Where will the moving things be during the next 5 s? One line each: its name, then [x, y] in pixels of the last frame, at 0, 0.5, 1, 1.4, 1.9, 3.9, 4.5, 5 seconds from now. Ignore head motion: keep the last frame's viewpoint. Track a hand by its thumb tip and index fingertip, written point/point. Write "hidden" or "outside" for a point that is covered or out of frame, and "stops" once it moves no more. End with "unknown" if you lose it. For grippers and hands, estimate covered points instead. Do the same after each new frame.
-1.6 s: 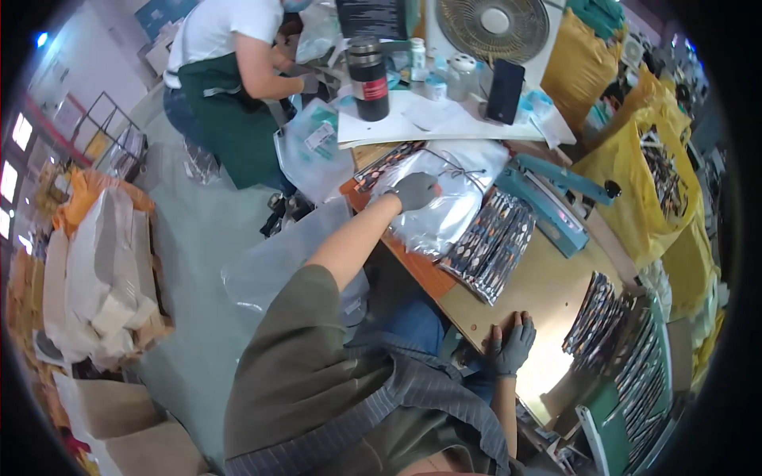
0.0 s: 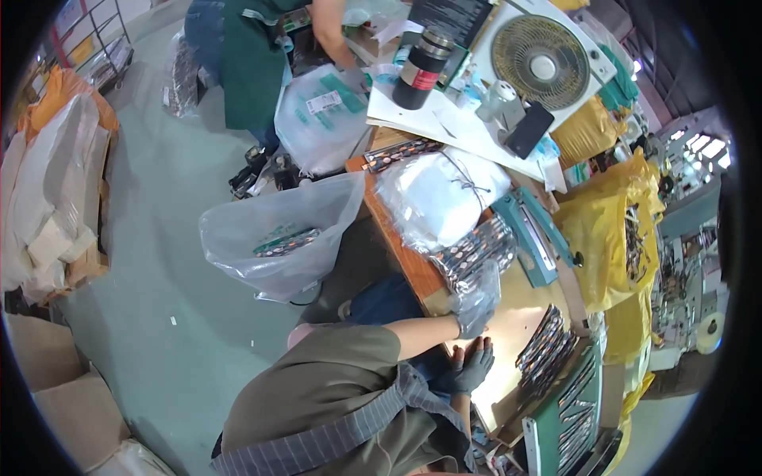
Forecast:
clear plastic packing bag: [479, 289] [477, 297] [459, 301] [452, 289] [480, 280] [527, 328] [500, 366] [547, 353]
bundle of wrapped chopsticks: [545, 351] [545, 351] [545, 351] [545, 351] [545, 351] [456, 387] [493, 376] [550, 353]
left hand: [488, 334]/[492, 313] [476, 280]/[483, 276] [471, 329]/[468, 326] [473, 329]/[476, 312] [500, 315]/[502, 300] [518, 369]/[543, 354] [534, 347]/[528, 342] [572, 318]/[571, 309]
right hand: [463, 352]/[486, 342] [471, 351]/[491, 341] [468, 338]/[487, 331] [475, 371]/[493, 364] [571, 416]/[569, 427] [525, 318]/[518, 304] [526, 375]/[534, 377] [574, 368]/[575, 364]

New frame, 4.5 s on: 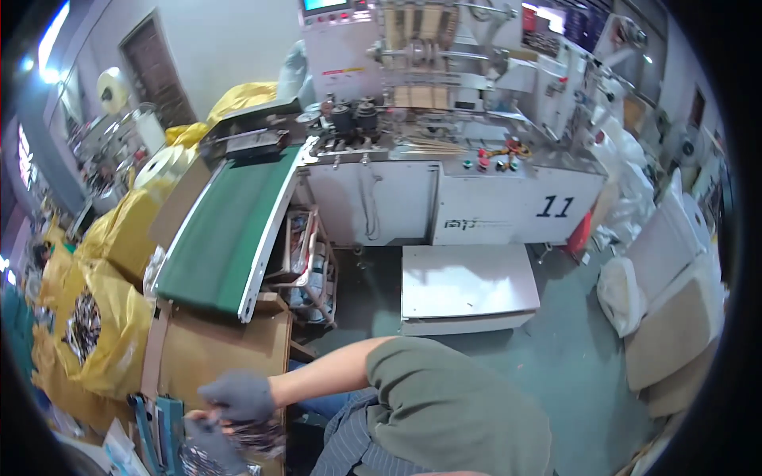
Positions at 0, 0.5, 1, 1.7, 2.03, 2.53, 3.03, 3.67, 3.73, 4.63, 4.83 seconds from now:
filled pack of wrapped chopsticks: [200, 462] [200, 462] [200, 462] [200, 462] [200, 462] outside outside hidden hidden hidden hidden
clear plastic packing bag: [242, 433] [196, 386] [190, 463] [201, 454] [207, 458] [206, 458] outside hidden hidden hidden hidden
bundle of wrapped chopsticks: [252, 436] [193, 388] [192, 464] [204, 455] [209, 458] [209, 459] outside hidden hidden hidden hidden
left hand: [204, 414]/[208, 418] [161, 402]/[158, 401] [143, 441]/[146, 434] [178, 448]/[185, 447] [207, 468]/outside outside unknown
right hand: [222, 420]/[215, 404] [177, 345]/[175, 340] [167, 422]/[163, 411] [123, 407]/[122, 399] [148, 401]/[151, 397] [199, 452]/[196, 434] outside outside outside [266, 416]/[247, 405] [266, 416]/[247, 405]

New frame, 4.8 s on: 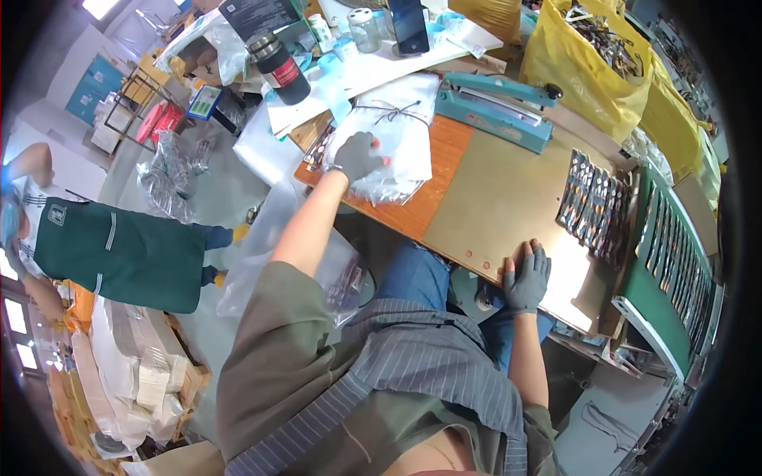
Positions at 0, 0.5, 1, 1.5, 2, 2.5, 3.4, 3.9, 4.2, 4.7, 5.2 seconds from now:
clear plastic packing bag: [387, 145] [459, 196] [434, 208] [297, 108] [218, 144] [211, 152] [230, 137] [292, 193] [411, 186] [463, 171] [499, 176]
light blue backing strip: [335, 93] [335, 93] [335, 93] [345, 70] [297, 105] [296, 111] [271, 111] [534, 50] hidden [621, 56] [621, 56]
bundle of wrapped chopsticks: [595, 208] [595, 208] [595, 208] [595, 208] [595, 208] [595, 208] [595, 208] [595, 208] [595, 208] [590, 203] [549, 213]
left hand: [384, 150]/[372, 147] [482, 222]/[478, 232] [409, 168]/[413, 155] [341, 86]/[332, 85] [269, 119]/[263, 119] [262, 124]/[251, 119] [256, 108]/[261, 109] [359, 118]/[365, 110] [470, 204]/[463, 186] [520, 187]/[510, 173] [559, 187]/[547, 191]
right hand: [512, 261]/[529, 243] [509, 244]/[500, 235] [489, 250]/[493, 244] [359, 69]/[343, 51] [338, 83]/[321, 80] [335, 87]/[332, 87] [322, 87]/[308, 69] [594, 65]/[593, 62] [638, 14]/[640, 12] [605, 188]/[632, 196] [562, 193]/[554, 196]

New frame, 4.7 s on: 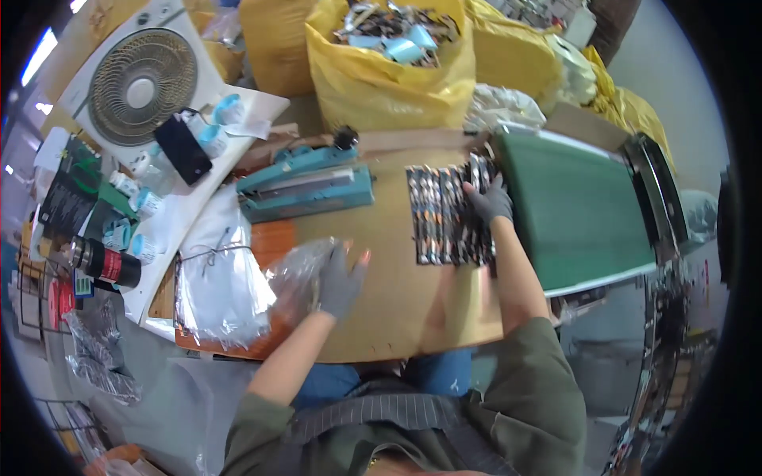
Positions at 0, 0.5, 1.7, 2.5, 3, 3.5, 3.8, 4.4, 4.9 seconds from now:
teal heat sealer: [305, 183] [305, 183] [305, 183] [305, 183] [305, 183] [305, 183] [305, 183] [305, 183] [283, 179]
clear plastic packing bag: [300, 276] [341, 251] [358, 322] [338, 339] [365, 317] [392, 287] [345, 352] [330, 281] [309, 250]
bundle of wrapped chopsticks: [450, 214] [409, 257] [376, 385] [359, 380] [367, 331] [391, 306] [342, 371] [330, 287] [309, 254]
left hand: [363, 256]/[348, 244] [406, 226]/[399, 228] [370, 364]/[382, 313] [334, 386]/[322, 389] [334, 266]/[328, 262] [328, 248]/[330, 243] [352, 301]/[367, 293] [333, 261]/[331, 236] [296, 212]/[300, 215]
right hand: [461, 183]/[497, 167] [411, 231]/[407, 231] [351, 343]/[378, 272] [351, 364]/[347, 361] [407, 295]/[420, 278] [448, 231]/[448, 231] [393, 300]/[420, 253] [338, 220]/[348, 213] [311, 134]/[322, 125]

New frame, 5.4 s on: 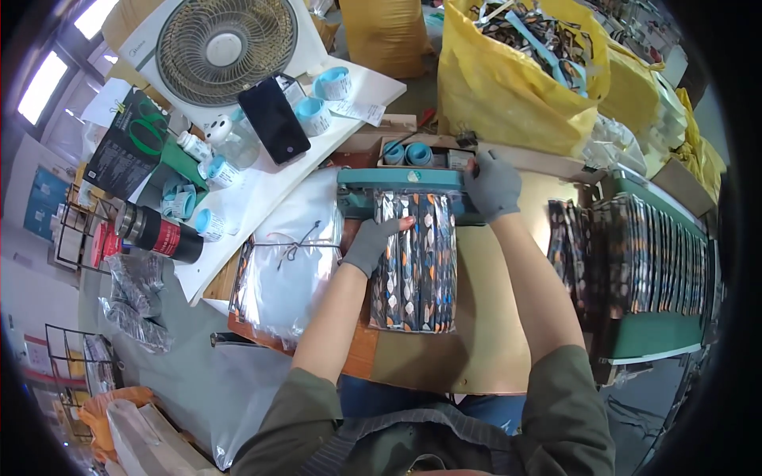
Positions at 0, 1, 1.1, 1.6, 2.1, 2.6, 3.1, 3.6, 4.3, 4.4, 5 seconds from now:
clear plastic packing bag: [413, 262] [397, 306] stops
bundle of wrapped chopsticks: [413, 265] [396, 310] stops
clear plastic packing bag: hidden [303, 281] [292, 291] [428, 356] [370, 336] [431, 293] [468, 244] [451, 250] [489, 339] [462, 372] [455, 387]
bundle of wrapped chopsticks: [619, 256] [619, 256] [619, 256] [619, 256] [619, 256] [619, 256] [581, 264] [529, 273] [500, 465] outside outside
left hand: [409, 221]/[407, 217] [291, 280]/[288, 280] [271, 269]/[267, 270] [386, 372]/[404, 357] [434, 327]/[443, 307] [487, 298]/[476, 269] [525, 228]/[507, 222] [521, 241]/[503, 232] [490, 397]/[514, 347] [447, 417]/[473, 369] [458, 440]/[471, 422]
right hand: [470, 162]/[478, 164] [479, 353]/[486, 342] [473, 349]/[480, 338] [465, 341]/[480, 341] [503, 349]/[533, 309] [680, 275]/[690, 288] [576, 260]/[601, 232] [521, 242]/[513, 244] [479, 401]/[523, 340] [450, 415]/[487, 354] [465, 357]/[445, 345]

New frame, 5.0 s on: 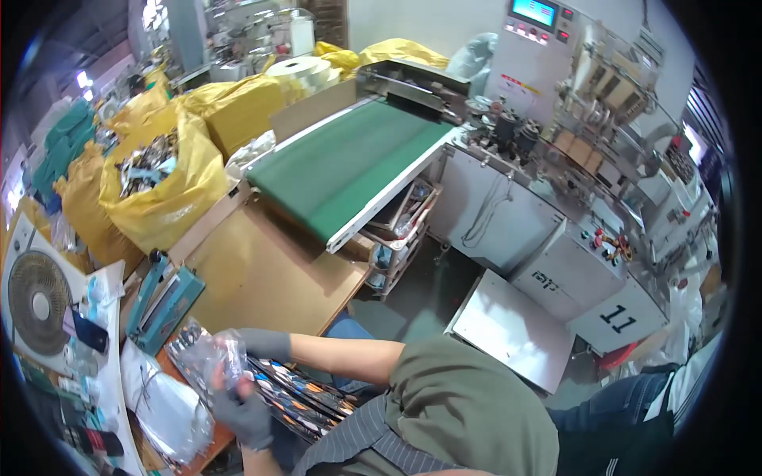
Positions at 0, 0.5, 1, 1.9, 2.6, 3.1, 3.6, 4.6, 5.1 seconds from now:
teal heat sealer: [163, 303] [163, 303] [163, 303] [163, 303] [163, 303] [154, 311] [148, 315] [162, 304] [162, 304]
clear plastic packing bag: [223, 361] [294, 375] [228, 296] [207, 349] [202, 317] [189, 337] [195, 351] [178, 372] [178, 372]
bundle of wrapped chopsticks: [292, 396] [299, 377] [223, 296] [207, 351] [205, 320] [191, 339] [197, 352] [180, 374] [180, 374]
bundle of wrapped chopsticks: hidden hidden hidden hidden [283, 149] [283, 149] [283, 149] [271, 196] [220, 301]
left hand: [249, 379]/[230, 361] [268, 365]/[260, 368] [190, 306]/[194, 310] [185, 326]/[195, 325] [200, 311]/[195, 303] [173, 318]/[178, 322] [164, 335]/[168, 331] [264, 198]/[285, 201] [229, 312]/[214, 320]
right hand: [218, 345]/[211, 352] [271, 349]/[276, 339] [242, 253]/[242, 248] [224, 349]/[209, 336] [168, 236]/[168, 227] [156, 265]/[159, 259] [158, 278]/[162, 277] [275, 208]/[290, 187] [241, 300]/[247, 268]

